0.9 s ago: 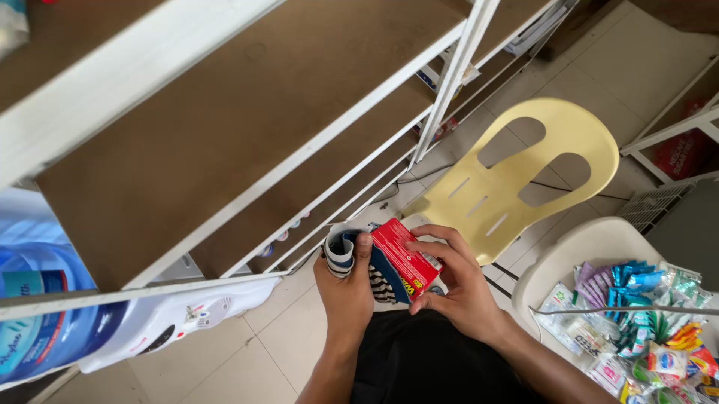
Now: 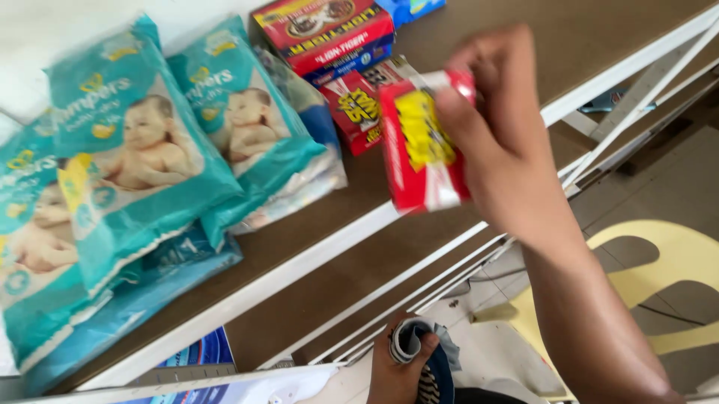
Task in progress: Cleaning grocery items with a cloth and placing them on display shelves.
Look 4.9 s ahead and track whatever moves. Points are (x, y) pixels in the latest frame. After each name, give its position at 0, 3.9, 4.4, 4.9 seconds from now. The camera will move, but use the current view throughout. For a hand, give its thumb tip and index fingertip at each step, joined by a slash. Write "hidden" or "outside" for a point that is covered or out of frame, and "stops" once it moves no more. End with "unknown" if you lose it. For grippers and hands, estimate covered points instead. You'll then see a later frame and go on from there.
blue and white striped cloth: (425, 357) outside outside (515, 380)
white Speed detergent bar pack: hidden outside outside (539, 378)
left hand: (437, 336)/(430, 331) outside outside/(573, 393) outside/(514, 355)
right hand: (444, 94)/(457, 64) outside outside (507, 403)/(486, 352)

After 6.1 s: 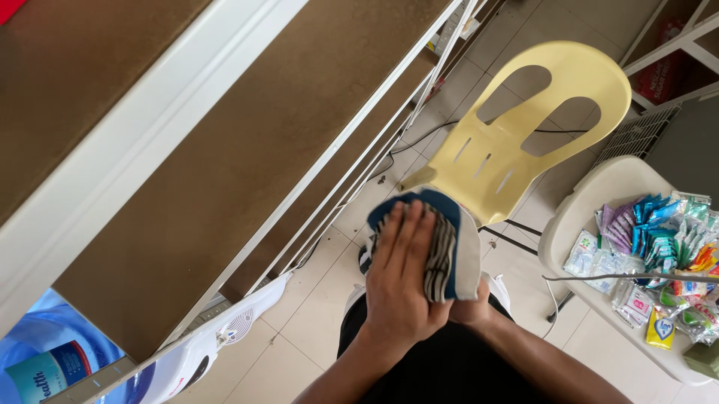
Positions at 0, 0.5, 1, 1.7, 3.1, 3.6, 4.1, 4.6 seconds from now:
blue and white striped cloth: (436, 245) (442, 249) (446, 277) (500, 273) (585, 260) (592, 252) (575, 272) (554, 308)
white Speed detergent bar pack: (419, 197) (416, 188) (406, 213) (435, 208) (521, 207) (494, 224) (461, 244) (446, 301)
left hand: (452, 277)/(427, 217) (461, 290)/(438, 225) (453, 310)/(451, 253) (513, 308)/(510, 247) (615, 284)/(572, 234) (615, 275)/(578, 214) (614, 285)/(580, 235) (586, 307)/(557, 269)
right hand: (455, 251)/(421, 222) (466, 235)/(418, 204) (486, 210)/(418, 207) (511, 199)/(446, 228) (551, 193)/(505, 199) (558, 204)/(514, 212) (557, 207)/(507, 240) (538, 236)/(483, 278)

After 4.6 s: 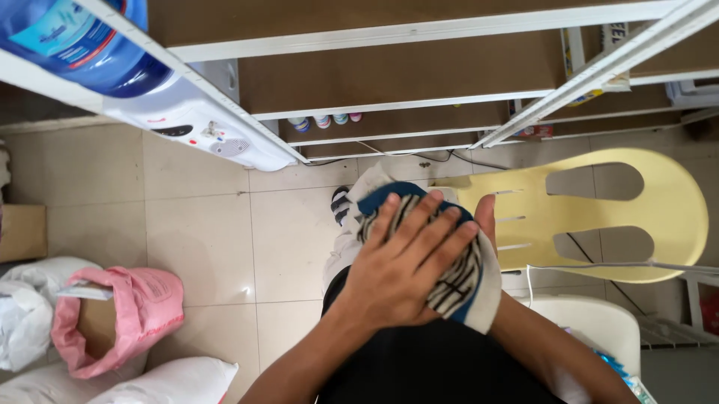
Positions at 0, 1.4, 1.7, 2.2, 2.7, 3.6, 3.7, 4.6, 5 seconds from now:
blue and white striped cloth: (440, 256) (491, 234) (476, 201) (456, 249) (476, 292) (444, 207) (427, 204) (485, 310) (491, 252)
white Speed detergent bar pack: (373, 185) hidden (455, 264) (460, 239) (466, 203) (474, 249) (478, 252) (477, 226) (474, 189)
left hand: (463, 282)/(472, 224) (505, 271)/(510, 201) (477, 232)/(492, 170) (454, 293)/(480, 234) (479, 307)/(501, 277) (454, 193)/(460, 164) (425, 178)/(439, 190) (460, 314)/(505, 271) (481, 290)/(506, 226)
right hand: (485, 206)/(415, 196) (496, 280)/(474, 228) (439, 300)/(447, 225) (446, 277)/(491, 182) (471, 270)/(501, 177) (484, 300)/(472, 199) (498, 304)/(479, 210) (511, 209)/(471, 178) (520, 216)/(468, 192)

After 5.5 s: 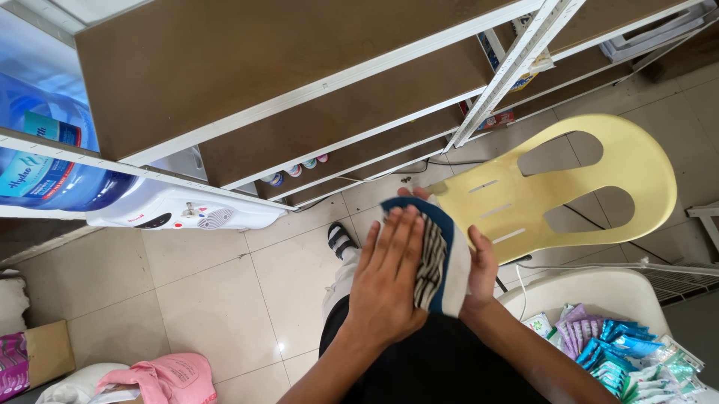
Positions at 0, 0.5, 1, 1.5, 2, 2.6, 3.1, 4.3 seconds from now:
blue and white striped cloth: (433, 256) (450, 271) (439, 278) (439, 285) (471, 296) (472, 295) (438, 248) (415, 248)
white Speed detergent bar pack: (417, 204) (416, 204) (415, 212) (439, 218) (443, 208) (446, 203) hidden (453, 256)
left hand: (427, 286)/(420, 221) (445, 307)/(456, 240) (441, 301)/(454, 254) (443, 313)/(454, 264) (466, 323)/(480, 263) (469, 328)/(486, 263) (456, 276)/(456, 223) (416, 227)/(422, 217)
right hand: (472, 232)/(425, 220) (478, 205)/(413, 184) (490, 205)/(407, 200) (508, 197)/(425, 176) (523, 202)/(434, 184) (528, 199)/(444, 168) (506, 223)/(423, 213) (466, 275)/(434, 213)

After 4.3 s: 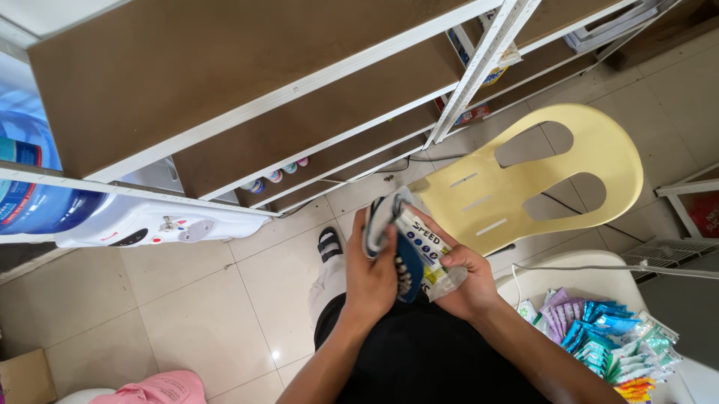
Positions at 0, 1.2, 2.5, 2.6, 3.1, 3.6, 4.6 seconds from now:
blue and white striped cloth: (391, 247) (245, 176) (299, 194) (282, 158) (244, 186) (195, 138) (207, 158)
white Speed detergent bar pack: (429, 252) (324, 232) (340, 191) (341, 188) (322, 183) (284, 200) (278, 199)
left hand: (391, 226)/(396, 215) (239, 172)/(281, 165) (309, 229)/(311, 180) (281, 188)/(286, 131) (269, 187)/(273, 171) (214, 148)/(215, 116) (225, 143)/(226, 134)
right hand: (443, 270)/(409, 210) (336, 209)/(335, 192) (323, 211)/(322, 178) (322, 211)/(322, 178) (323, 196)/(340, 157) (291, 217)/(293, 194) (284, 212)/(286, 184)

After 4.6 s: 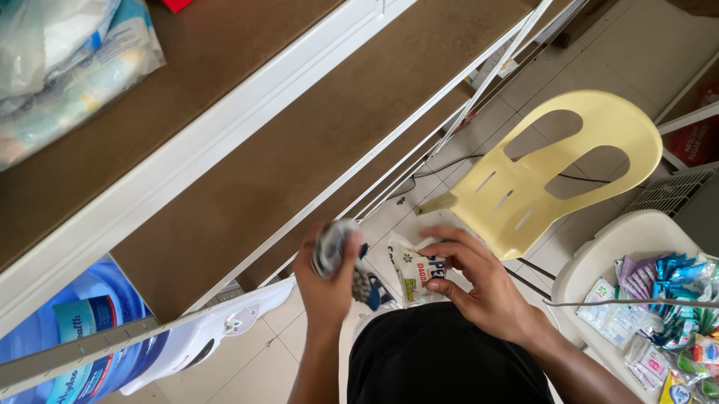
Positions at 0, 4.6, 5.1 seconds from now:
white Safeguard soap packet: (707, 349) (653, 343) (680, 393)
right hand: (429, 285)/(423, 257) (633, 334)/(654, 352) (665, 393)/(669, 388)

